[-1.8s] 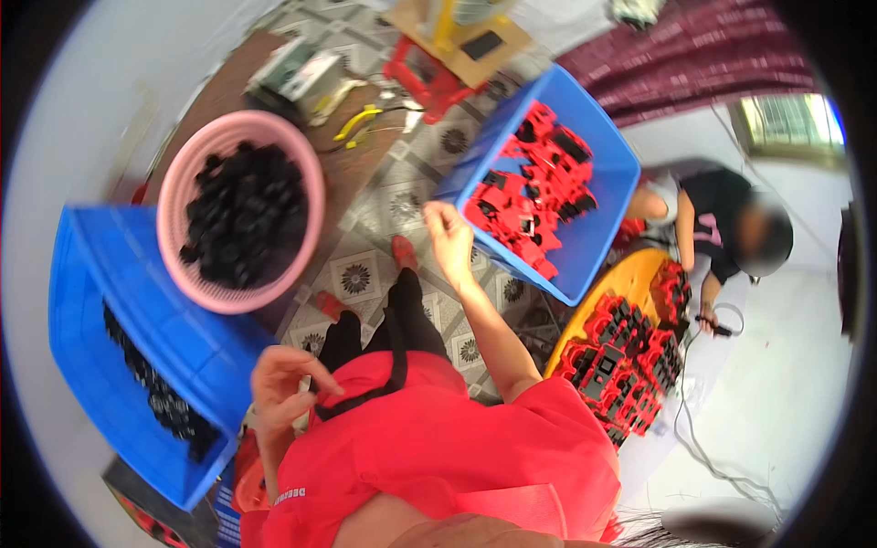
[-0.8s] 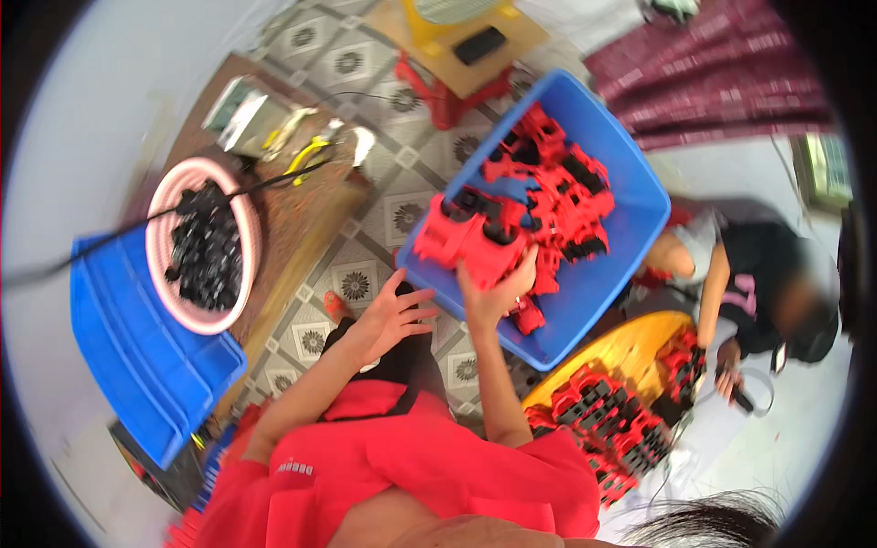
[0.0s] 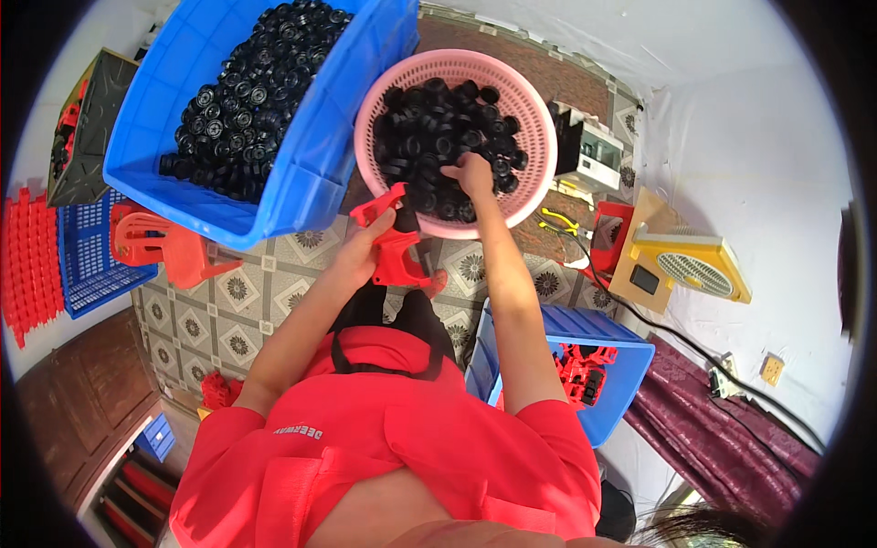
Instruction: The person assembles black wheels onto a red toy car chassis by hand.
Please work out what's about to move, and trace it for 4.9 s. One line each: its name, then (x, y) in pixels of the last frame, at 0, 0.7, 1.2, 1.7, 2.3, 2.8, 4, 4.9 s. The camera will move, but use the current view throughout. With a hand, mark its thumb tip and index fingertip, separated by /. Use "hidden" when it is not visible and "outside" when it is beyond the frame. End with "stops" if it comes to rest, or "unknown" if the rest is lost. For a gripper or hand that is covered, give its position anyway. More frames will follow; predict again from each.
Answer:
red toy car chassis: (395, 240) (376, 203) (380, 236) (377, 187) (396, 204) (399, 192) (365, 219) (394, 226)
black toy wheel: (455, 164) (401, 186) (393, 213) (381, 159) (415, 176) (415, 163) hidden hidden
black toy wheel: hidden hidden hidden (433, 153) (423, 218) (427, 211) hidden hidden
black toy wheel: hidden hidden hidden hidden hidden hidden (457, 145) (412, 195)
left hand: (389, 212)/(396, 204) (389, 182)/(389, 167) (385, 215)/(384, 201) (374, 160)/(370, 150) (404, 172)/(400, 164) (401, 191)/(392, 165) (352, 189)/(358, 173) (403, 196)/(383, 175)
right hand: (442, 170)/(460, 166) (413, 207)/(406, 186) (399, 191)/(390, 182) (430, 155)/(434, 145) (423, 217)/(429, 208) (425, 202)/(417, 178) (455, 154)/(464, 143) (416, 199)/(408, 169)

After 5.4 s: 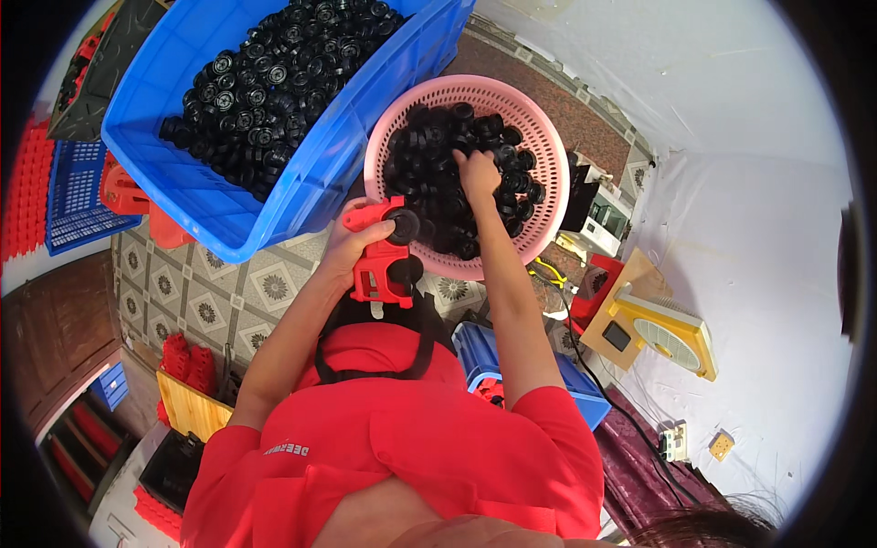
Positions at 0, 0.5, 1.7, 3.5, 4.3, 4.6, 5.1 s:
red toy car chassis: (381, 252) (410, 213) hidden hidden hidden hidden hidden
red toy car chassis: hidden hidden hidden (500, 452) (379, 235) (397, 220) (414, 242)
black toy wheel: (401, 226) (433, 182) hidden hidden hidden hidden hidden
black toy wheel: (467, 152) (452, 233) hidden hidden hidden hidden hidden
black toy wheel: hidden hidden hidden hidden hidden (474, 215) (442, 240)
left hand: (391, 227)/(378, 203) (423, 183)/(398, 160) unknown
right hand: (459, 149)/(471, 159) (463, 235)/(461, 213) (304, 300)/(315, 237) (510, 450)/(512, 466) (445, 189)/(468, 195) (465, 211)/(480, 208) (448, 236)/(454, 224)

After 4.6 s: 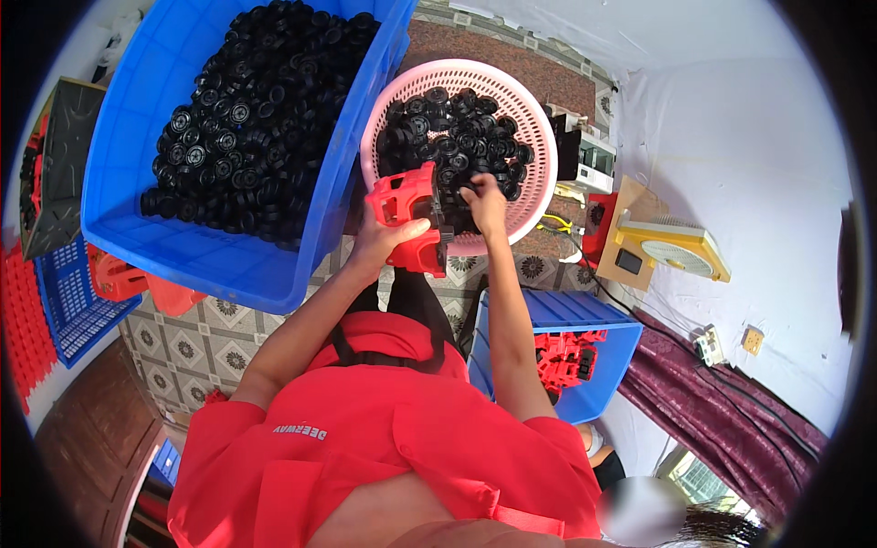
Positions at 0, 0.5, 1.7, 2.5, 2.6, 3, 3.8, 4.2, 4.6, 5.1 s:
red toy car chassis: (410, 219) (430, 233) (411, 202) (411, 271) (420, 274) (406, 230) (416, 239) (405, 238) (402, 203) (444, 198)
black toy wheel: (470, 189) (456, 224) (427, 174) hidden hidden hidden hidden hidden hidden hidden
black toy wheel: hidden hidden hidden hidden hidden (454, 140) (437, 220) (420, 211) (417, 173) (473, 168)
black toy wheel: hidden hidden hidden hidden hidden hidden hidden hidden (463, 178) (481, 225)
left hand: (422, 222)/(403, 186) (448, 232)/(410, 194) (418, 178)/(388, 161) (371, 206)/(429, 207) (407, 267)/(434, 215) (389, 193)/(391, 180) (432, 225)/(402, 191) (412, 211)/(386, 195) (409, 175)/(374, 161) (457, 235)/(377, 154)
right hand: (461, 188)/(473, 180) (460, 219)/(463, 206) (443, 217)/(446, 201) (454, 283)/(430, 232) (460, 197)/(449, 172) (448, 138)/(459, 141) (436, 218)/(431, 181) (442, 154)/(433, 136) (464, 177)/(467, 164) (476, 224)/(482, 171)

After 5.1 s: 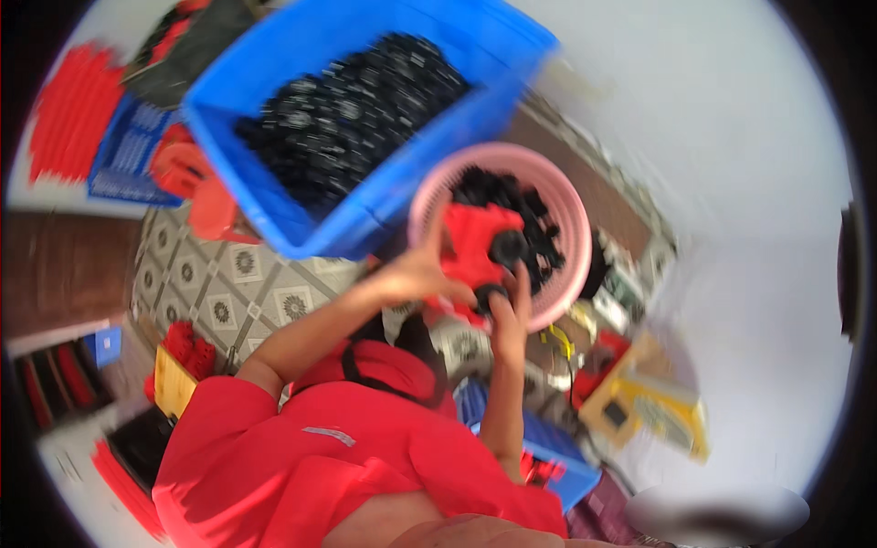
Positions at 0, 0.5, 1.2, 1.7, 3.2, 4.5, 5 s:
red toy car chassis: (473, 260) (201, 52) hidden hidden hidden hidden hidden
red toy car chassis: hidden hidden hidden (479, 475) (417, 281) (428, 308) (431, 286)
black toy wheel: hidden hidden hidden hidden (440, 268) (452, 300) (455, 265)
left hand: (465, 292)/(439, 194) (209, 35)/(186, 43) (386, 421)/(415, 411) (436, 458)/(457, 447) (430, 248)/(427, 240) (443, 300)/(421, 248) (441, 263)/(427, 238)
right hand: (488, 298)/(516, 260) (424, 257)/(440, 221) (492, 440)/(496, 441) (481, 475)/(482, 489) (450, 281)/(463, 275) (450, 298)/(458, 261) (470, 259)/(468, 244)

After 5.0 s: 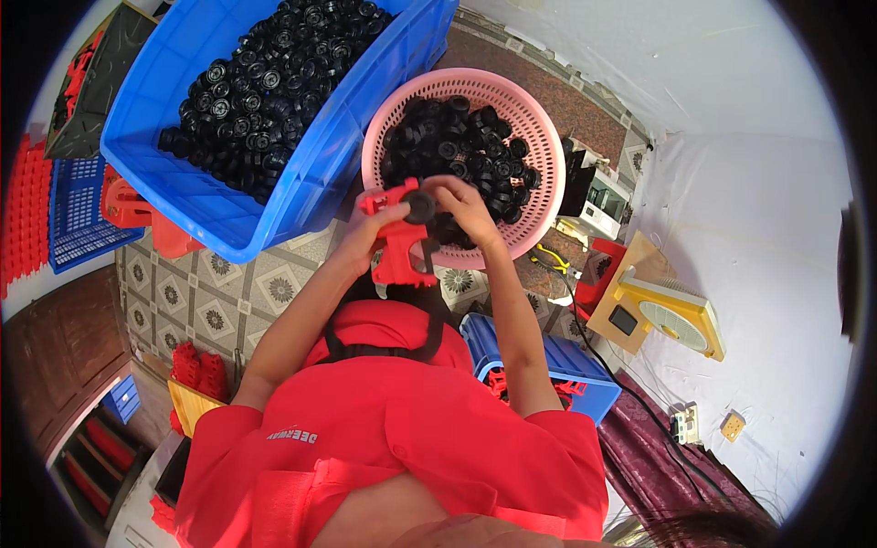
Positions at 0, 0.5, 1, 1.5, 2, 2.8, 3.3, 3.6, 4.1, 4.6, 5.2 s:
red toy car chassis: (399, 236) (401, 192) (409, 201) (406, 218) (414, 218) (394, 209) (405, 217) (395, 235) (396, 198) (425, 195) (373, 195)
black toy wheel: (418, 207) (419, 161) (433, 175) (426, 193) (439, 203) hidden hidden hidden hidden hidden hidden
black toy wheel: hidden (457, 202) (439, 225) (431, 246) (438, 259) hidden hidden hidden hidden hidden hidden
black toy wheel: hidden hidden hidden hidden hidden (494, 164) (435, 200) (422, 220) (418, 171) (455, 171) (409, 166)
black toy wheel: hidden hidden hidden hidden hidden hidden hidden hidden (511, 162) (454, 223) (411, 249)
left hand: (402, 208)/(382, 185) (409, 163)/(380, 151) (421, 174)/(388, 149) (420, 235)/(367, 173) (432, 249)/(373, 158) (399, 179)/(397, 160) (421, 206)/(402, 169) (412, 225)/(400, 189) (410, 174)/(389, 153) (446, 175)/(418, 144) (395, 273)/(347, 163)
right hand: (433, 195)/(428, 179) (467, 195)/(463, 182) (446, 219)/(448, 206) (437, 231)/(436, 200) (437, 252)/(437, 203) (483, 169)/(503, 163) (442, 208)/(444, 185) (428, 222)/(427, 185) (504, 165)/(516, 154) (464, 225)/(464, 205) (407, 254)/(444, 156)

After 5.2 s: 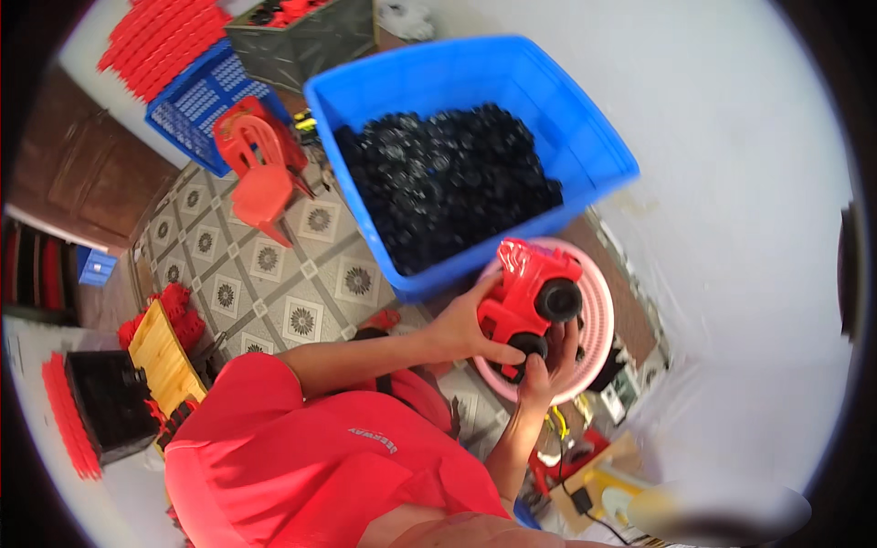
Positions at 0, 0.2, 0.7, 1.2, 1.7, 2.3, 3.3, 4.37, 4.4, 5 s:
red toy car chassis: (525, 304) (439, 221) hidden hidden hidden hidden hidden hidden hidden hidden
red toy car chassis: hidden hidden hidden (427, 504) (425, 499) (470, 495) (476, 340) (479, 349) (478, 348) (494, 310)
black toy wheel: (558, 300) (472, 198) hidden hidden hidden hidden hidden hidden hidden hidden
black toy wheel: (528, 351) (457, 265) hidden hidden hidden hidden hidden hidden hidden hidden
black toy wheel: hidden hidden hidden hidden hidden hidden (516, 345) (495, 346) (494, 344) (515, 296)
left hand: (518, 359)/(511, 273) (440, 267)/(439, 206) (412, 44)/(422, 31) (400, 472)/(413, 469) (417, 500)/(430, 495) (474, 482)/(476, 475) (493, 324)/(495, 323) (495, 352)/(481, 309) (494, 350)/(481, 309) (514, 300)/(499, 279)
right hand: (531, 351)/(572, 305) (469, 294)/(512, 236) (439, 368)/(454, 357) (442, 497)/(441, 505) (416, 494)/(427, 505) (427, 511)/(435, 512) (514, 358)/(521, 349) (502, 343)/(515, 318) (501, 342)/(512, 317) (531, 323)/(540, 320)

